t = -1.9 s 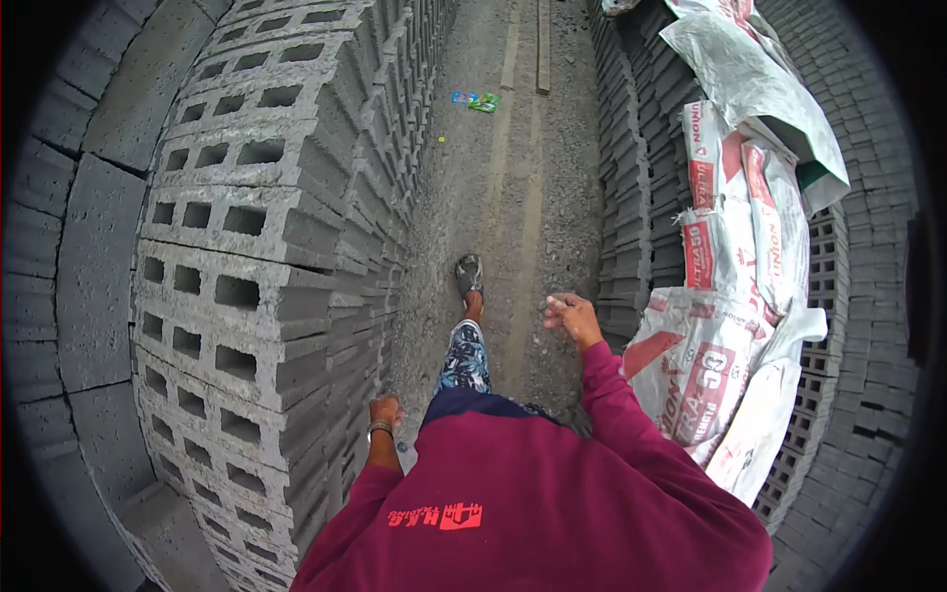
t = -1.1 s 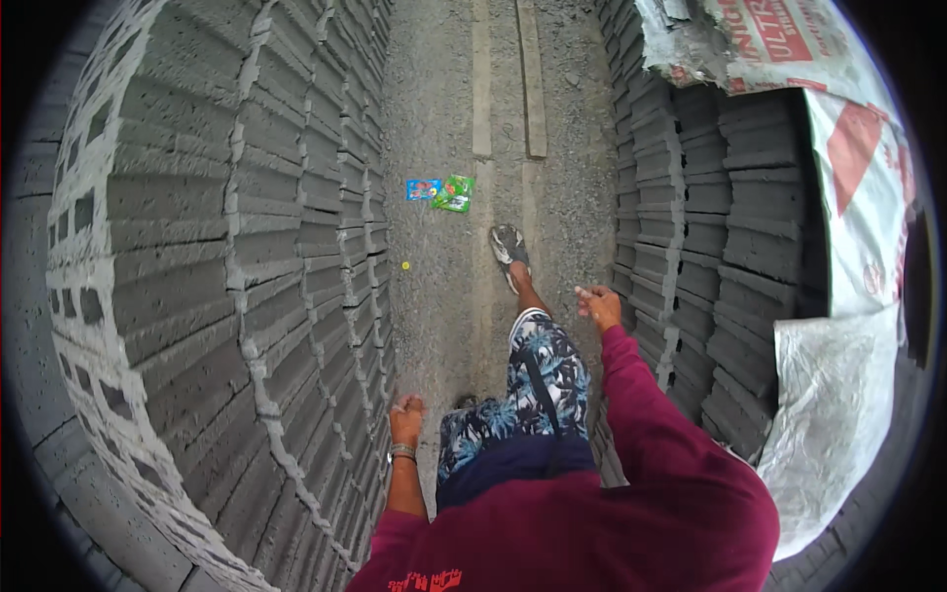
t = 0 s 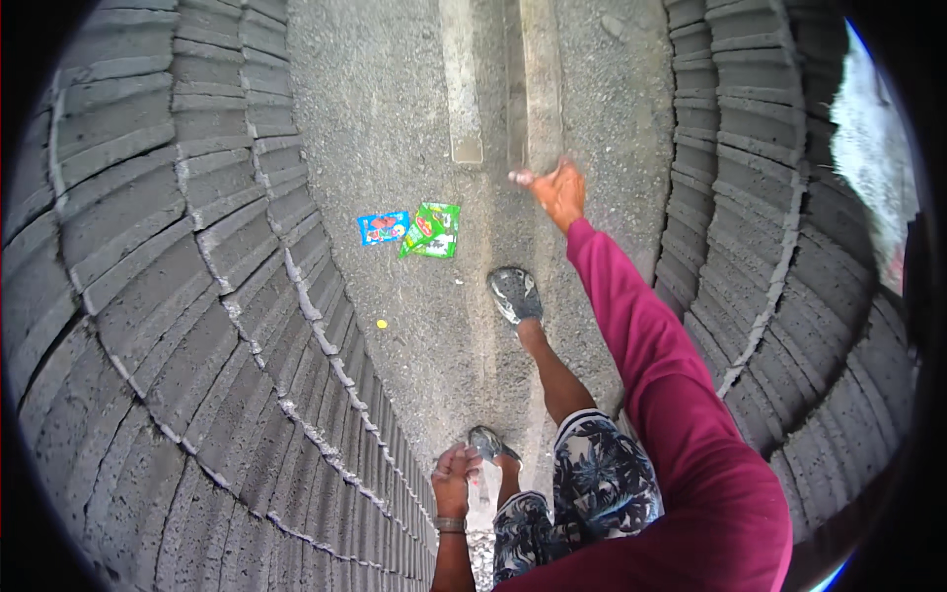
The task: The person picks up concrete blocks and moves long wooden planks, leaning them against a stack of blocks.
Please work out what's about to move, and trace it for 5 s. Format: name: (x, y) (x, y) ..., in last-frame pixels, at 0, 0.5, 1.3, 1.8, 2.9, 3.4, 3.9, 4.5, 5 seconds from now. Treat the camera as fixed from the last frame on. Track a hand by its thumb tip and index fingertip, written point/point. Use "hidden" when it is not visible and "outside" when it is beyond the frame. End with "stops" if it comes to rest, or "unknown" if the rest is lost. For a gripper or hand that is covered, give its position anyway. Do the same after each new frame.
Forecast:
long weathered wooden plank: (542, 44) (455, 578) outside outside outside outside outside outside outside
left hand: (460, 455)/(463, 448) (443, 534)/(387, 468) outside outside outside (559, 562)/(565, 558) outside outside outside
right hand: (511, 178)/(545, 178) (437, 535)/(423, 506) (537, 271)/(556, 244) (507, 408)/(496, 370) outside outside outside outside outside

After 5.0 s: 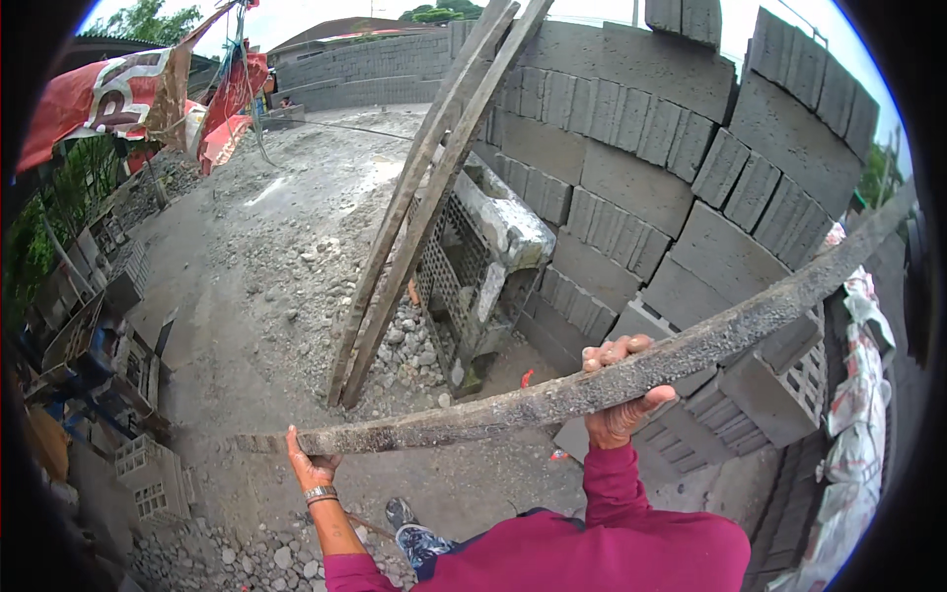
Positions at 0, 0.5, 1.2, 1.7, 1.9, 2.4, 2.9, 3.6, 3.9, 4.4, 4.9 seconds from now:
long weathered wooden plank: (584, 394) (539, 333) (403, 322) (455, 229) (435, 202) (440, 242) (440, 242) (440, 242) (440, 242) (440, 242) hidden
left hand: (290, 431)/(306, 429) (237, 462)/(251, 462) (290, 456)/(309, 463) (357, 361)/(376, 373) (356, 351)/(377, 371) (332, 476)/(335, 490) (344, 494)/(342, 496) (679, 513)/(674, 509) (742, 523)/(736, 521) (775, 455)/(766, 454) (737, 457)/(735, 461)
right hand: (672, 400)/(633, 346) (322, 419)/(343, 384) (376, 269)/(391, 264) (449, 161)/(457, 159) (435, 162)/(445, 164) (450, 349)/(472, 355) (590, 559)/(588, 567) outside (759, 556)/(748, 564) (816, 471)/(809, 478) (827, 400)/(821, 406)

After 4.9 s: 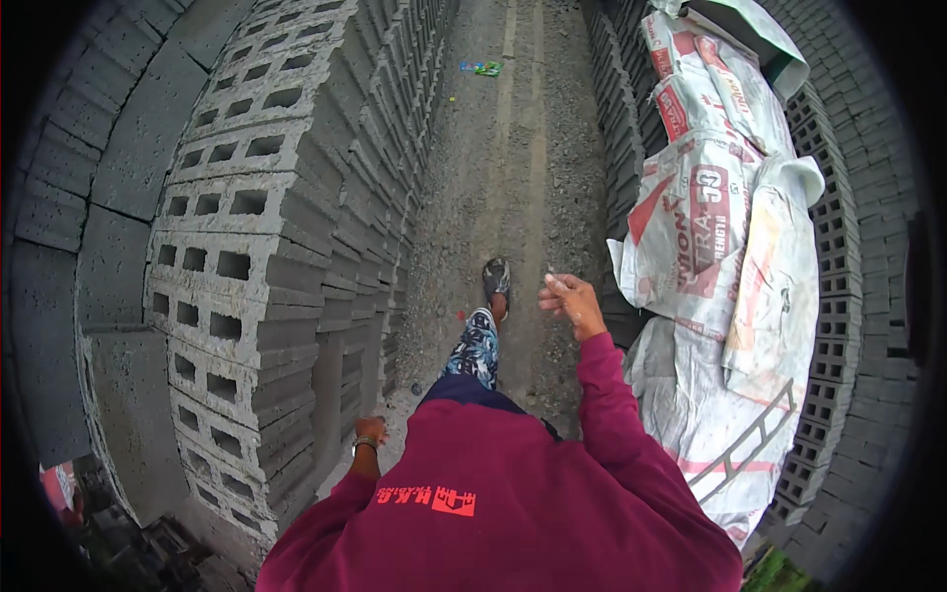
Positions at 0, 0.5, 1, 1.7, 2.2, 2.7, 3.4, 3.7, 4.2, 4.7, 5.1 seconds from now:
left hand: (381, 416)/(381, 421) (428, 138)/(429, 143) (444, 75)/(444, 83) outside outside outside outside outside outside stops
right hand: (550, 278)/(548, 281) (582, 92)/(580, 106) (574, 1)/(574, 13) outside outside outside outside outside stops

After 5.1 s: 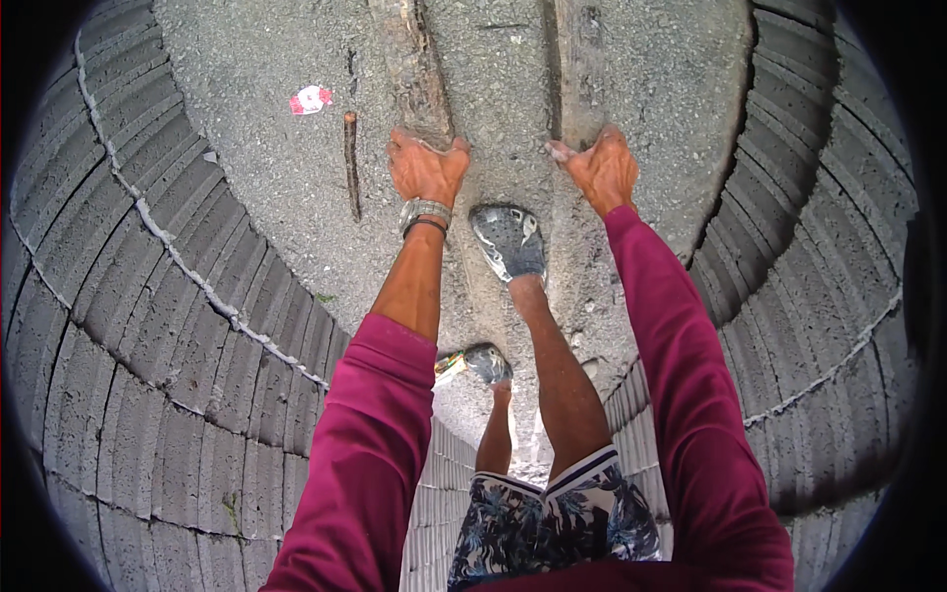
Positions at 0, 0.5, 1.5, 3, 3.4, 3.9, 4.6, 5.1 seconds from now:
long rough brown wooden plank: (407, 41) (398, 41) (361, 49) hidden hidden outside outside (513, 588)
long gray-brown wooden plank: (582, 41) (526, 21) (523, 26) hidden hidden outside outside outside
left hand: (459, 145)/(396, 133) (461, 147)/(399, 137) (441, 161)/(415, 156) (367, 505)/(372, 471) (405, 555)/(411, 535) (461, 570)/(473, 555) (493, 548)/(496, 537) (513, 538)/(511, 523)
right hand: (554, 153)/(598, 142) (545, 144)/(590, 137) (547, 144)/(594, 131) (669, 580)/(631, 531) outside outside/(560, 585) (567, 566)/(548, 557) (566, 547)/(550, 541)

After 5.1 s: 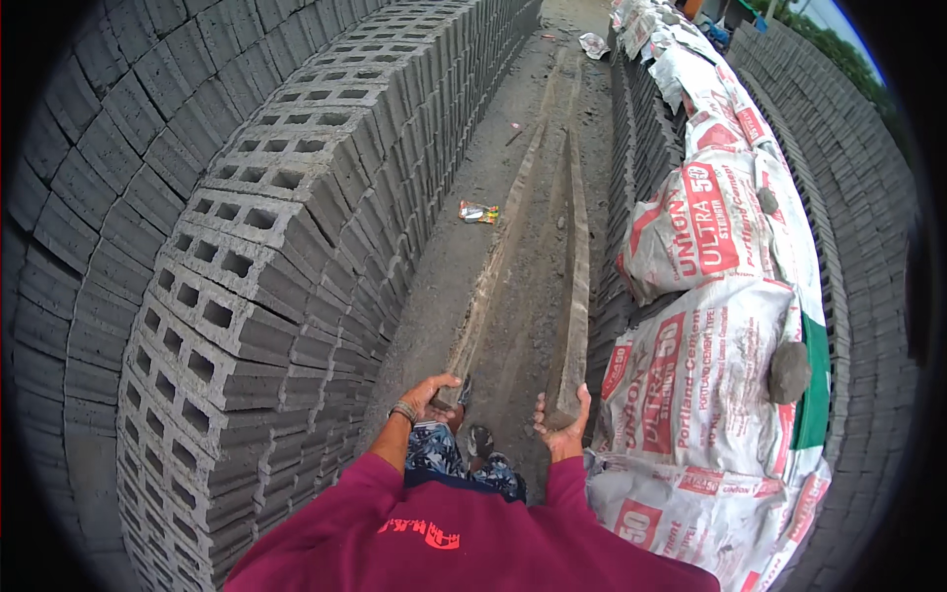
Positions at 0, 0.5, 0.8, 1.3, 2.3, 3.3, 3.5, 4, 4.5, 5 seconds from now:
long rough brown wooden plank: (497, 244) (459, 362) (396, 447) (350, 569) outside hidden hidden hidden hidden hidden
long gray-brown wooden plank: (579, 259) (545, 365) (502, 432) (463, 527) outside outside outside hidden hidden outside
left hand: (455, 378)/(453, 381) (430, 475)/(433, 465) (388, 541)/(396, 529) outside outside unknown
right hand: (588, 383)/(545, 392) (543, 511)/(502, 514) (493, 564)/(460, 562) outside outside unknown

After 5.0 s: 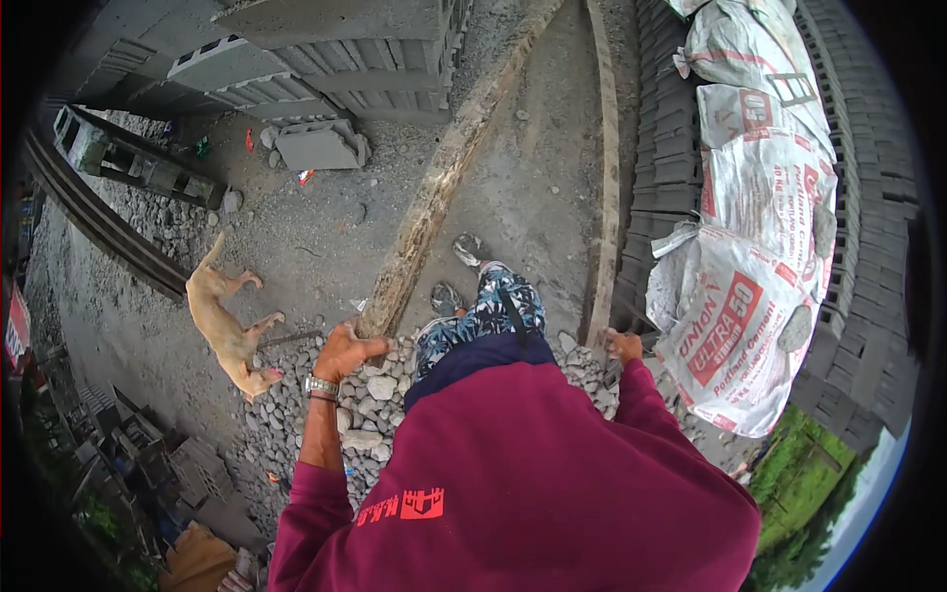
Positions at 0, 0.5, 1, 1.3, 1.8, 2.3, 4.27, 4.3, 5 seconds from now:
long rough brown wooden plank: (459, 148) (420, 179) (355, 317) (307, 346) (215, 321) (201, 255) (72, 246) (73, 248) (45, 243)
long gray-brown wooden plank: (610, 155) (527, 114) (527, 114) (527, 114) (527, 114) (527, 114) hidden hidden hidden
left hand: (387, 343)/(376, 332) (307, 480)/(278, 447) (279, 542)/(246, 522) (228, 526)/(200, 507) (177, 401)/(181, 399) (120, 350)/(130, 339) (170, 419)/(177, 407) (170, 413)/(177, 400) (133, 319)/(147, 307)
right hand: (607, 326)/(612, 334) (511, 149)/(504, 172) (462, 114)/(466, 121) (450, 156)/(446, 159) (382, 159)/(394, 140) (257, 196)/(273, 181) (73, 346)/(77, 335) (68, 340)/(72, 329) (36, 246)/(43, 231)

